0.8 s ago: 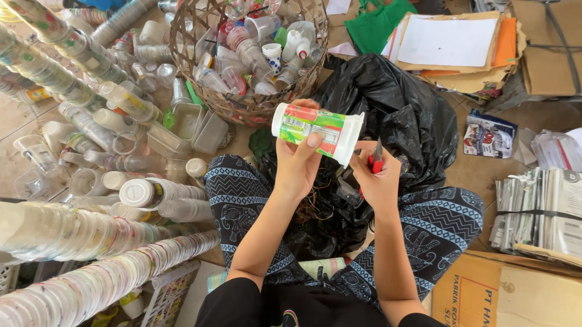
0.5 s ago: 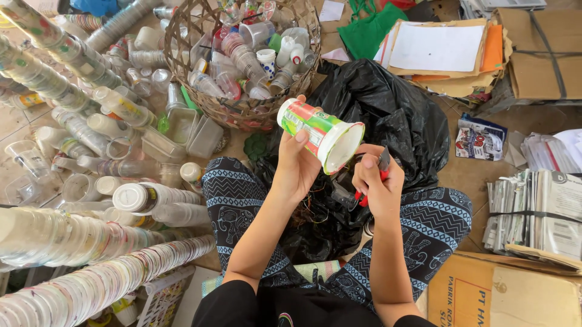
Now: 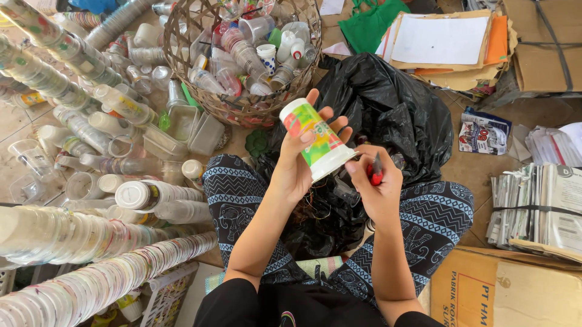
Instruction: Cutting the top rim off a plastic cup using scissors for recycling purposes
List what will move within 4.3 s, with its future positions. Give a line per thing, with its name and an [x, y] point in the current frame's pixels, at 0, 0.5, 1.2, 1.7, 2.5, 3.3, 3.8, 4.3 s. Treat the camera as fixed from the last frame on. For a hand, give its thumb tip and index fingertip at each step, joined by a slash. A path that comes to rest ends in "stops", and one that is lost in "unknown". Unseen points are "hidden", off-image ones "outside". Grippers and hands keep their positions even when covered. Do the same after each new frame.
white plastic cup with green and red label: [316, 138] [296, 148] [303, 145] [303, 144] [301, 142] [302, 140] [306, 141] [310, 142]
red-handled cutter: [376, 172] [346, 183] [361, 179] [358, 175] [361, 167] [363, 164] [363, 166] [367, 162]
left hand: [310, 135]/[314, 94] [270, 146]/[282, 112] [295, 134]/[290, 116] [296, 128]/[288, 114] [296, 122]/[289, 115] [298, 120]/[292, 115] [299, 120]/[297, 119] [299, 119]/[307, 122]
right hand: [349, 162]/[354, 154] [334, 179]/[335, 181] [333, 171]/[344, 175] [332, 168]/[342, 166] [332, 161]/[346, 159] [336, 158]/[351, 157] [338, 162]/[350, 163] [340, 157]/[354, 157]

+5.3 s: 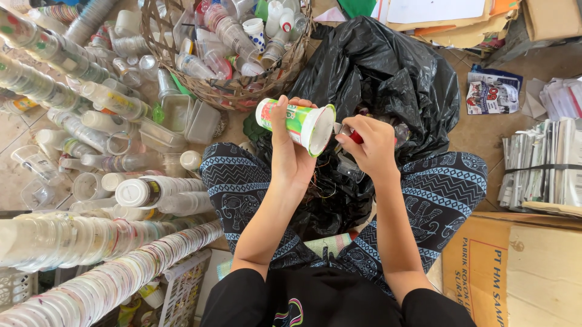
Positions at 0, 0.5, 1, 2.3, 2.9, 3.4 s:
white plastic cup with green and red label: [296, 124] [286, 121] [300, 125] [285, 126] [271, 106] [326, 76]
red-handled cutter: [356, 136] [347, 147] [370, 150] [353, 148] [351, 133] [376, 87]
left hand: [280, 101]/[289, 103] [262, 99]/[269, 92] [285, 103]/[286, 94] [250, 102]/[268, 93] [224, 84]/[253, 77] [291, 80]/[281, 41]
right hand: [335, 134]/[342, 128] [336, 143]/[331, 145] [354, 129]/[348, 131] [329, 134]/[328, 132] [326, 118]/[322, 122] [351, 77]/[355, 83]

